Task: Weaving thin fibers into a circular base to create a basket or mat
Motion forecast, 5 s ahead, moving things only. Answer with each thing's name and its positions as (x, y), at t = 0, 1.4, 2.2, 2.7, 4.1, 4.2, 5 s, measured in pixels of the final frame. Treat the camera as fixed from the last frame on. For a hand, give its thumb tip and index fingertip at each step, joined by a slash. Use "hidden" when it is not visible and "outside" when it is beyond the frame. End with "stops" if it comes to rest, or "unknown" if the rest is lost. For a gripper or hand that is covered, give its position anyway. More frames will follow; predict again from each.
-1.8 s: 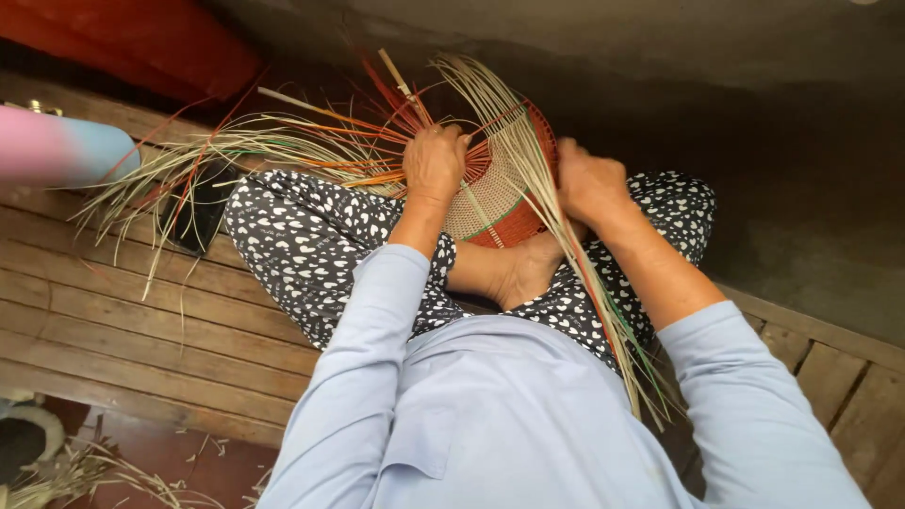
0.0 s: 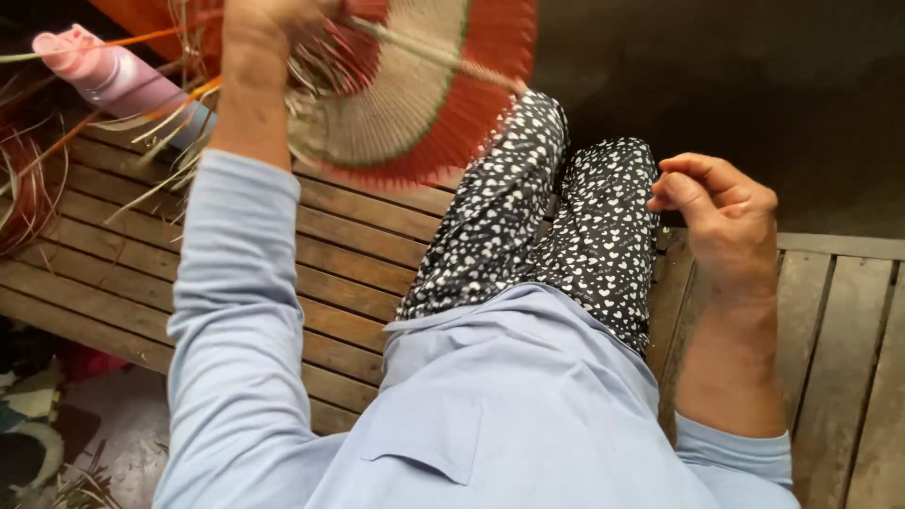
round red and cream woven piece with loose fibers: (389, 64) (517, 237) (517, 235) (519, 231) (515, 233) stops
left hand: (342, 7)/(333, 12) (437, 222)/(444, 217) (504, 224)/(507, 220) (508, 215)/(504, 216) (513, 203)/(497, 196) (508, 202)/(489, 197) (505, 204)/(484, 212)
right hand: (674, 176)/(667, 165) (553, 276)/(547, 271) (556, 273)/(550, 267) (558, 270)/(552, 263) (553, 210)/(552, 219) (561, 192)/(564, 202) (603, 203)/(603, 206)

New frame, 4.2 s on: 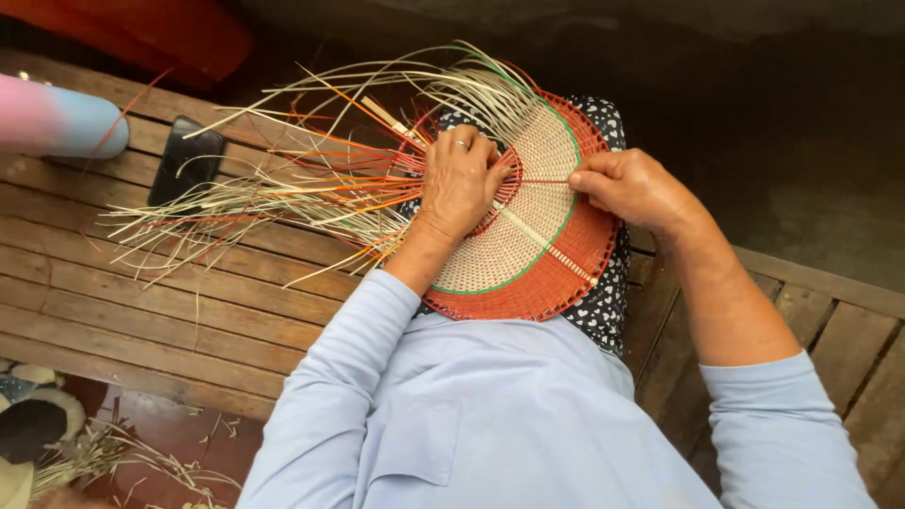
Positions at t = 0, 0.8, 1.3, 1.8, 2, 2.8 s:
round red and cream woven piece with loose fibers: (506, 206) (502, 205) (487, 191) (477, 199) (469, 202) (467, 197)
left hand: (509, 173)/(491, 162) (505, 174)/(482, 177) (487, 153)/(462, 136) (583, 156)/(585, 154) (575, 159)/(573, 154) (570, 157)/(569, 155)
right hand: (571, 179)/(571, 191) (613, 205)/(612, 207) (591, 178)/(589, 171) (628, 160)/(616, 157) (654, 145)/(645, 142) (610, 143)/(611, 137)

